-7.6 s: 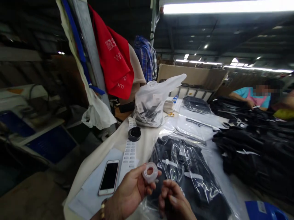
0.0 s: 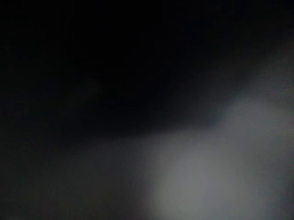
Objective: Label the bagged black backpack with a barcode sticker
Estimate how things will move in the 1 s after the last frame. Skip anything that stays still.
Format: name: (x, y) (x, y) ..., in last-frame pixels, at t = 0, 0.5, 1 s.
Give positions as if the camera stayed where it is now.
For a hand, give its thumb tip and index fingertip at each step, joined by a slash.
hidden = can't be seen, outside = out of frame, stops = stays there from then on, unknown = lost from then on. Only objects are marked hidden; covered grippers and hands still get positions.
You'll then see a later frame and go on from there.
left hand: (150, 193)/(151, 184) (145, 188)/(147, 179) (150, 190)/(148, 181)

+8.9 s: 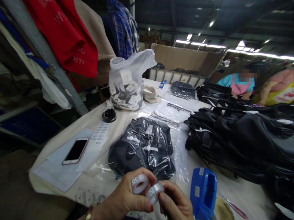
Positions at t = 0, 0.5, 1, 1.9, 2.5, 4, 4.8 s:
small clear tape roll: (140, 184) (138, 182) (119, 188) (118, 190) (115, 196) (114, 206) (115, 205)
small clear tape roll: hidden hidden hidden (126, 192) (123, 197) (120, 208) (123, 203)
left hand: (154, 215)/(154, 184) (150, 217)/(152, 178) (131, 215)/(134, 180) (128, 218)/(133, 182) outside/(131, 192) outside/(123, 214) outside/(131, 196)

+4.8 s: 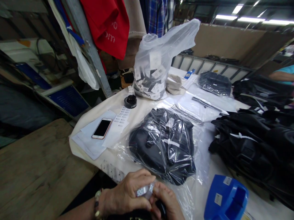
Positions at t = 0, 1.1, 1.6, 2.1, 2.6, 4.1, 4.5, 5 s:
small clear tape roll: (142, 191) (141, 193) (142, 189) (143, 187) (144, 186) (144, 182) (147, 196) (147, 198)
small clear tape roll: (149, 191) (146, 200) (148, 194) (150, 188) (151, 187) (151, 186) (146, 188) (150, 185)
left hand: (154, 213)/(157, 188) outside/(154, 203) outside/(156, 189) (154, 207)/(156, 180) (152, 205)/(156, 180) (153, 202)/(155, 174) outside/(158, 171) outside/(159, 189)
right hand: (155, 185)/(151, 199) (155, 201)/(150, 195) (153, 201)/(149, 196) (156, 199)/(157, 190) unknown

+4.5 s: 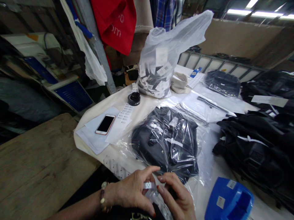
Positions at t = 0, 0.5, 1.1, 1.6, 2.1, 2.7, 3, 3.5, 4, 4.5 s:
small clear tape roll: (149, 194) (149, 196) (142, 175) (144, 172) (144, 173) (145, 176) (145, 178) (145, 179) (144, 176) (146, 177)
small clear tape roll: (149, 186) (153, 184) (154, 186) (155, 183) (153, 182) (153, 181) (153, 184) (153, 185) (153, 182) (152, 181)
left hand: outside/(160, 170) outside/(161, 188) (152, 193)/(153, 179) (155, 197)/(152, 172) (157, 196)/(153, 172) (157, 196)/(154, 173) (157, 198)/(154, 177) (156, 201)/(154, 179) (156, 197)/(152, 173) (156, 199)/(155, 174)
right hand: (161, 190)/(158, 184) (157, 188)/(152, 187) (157, 190)/(150, 187) (160, 188)/(157, 174) (161, 183)/(157, 175) (163, 185)/(163, 183) (164, 187)/(162, 185) (164, 183)/(162, 186) (169, 180)/(163, 184) (159, 186)/(154, 190)

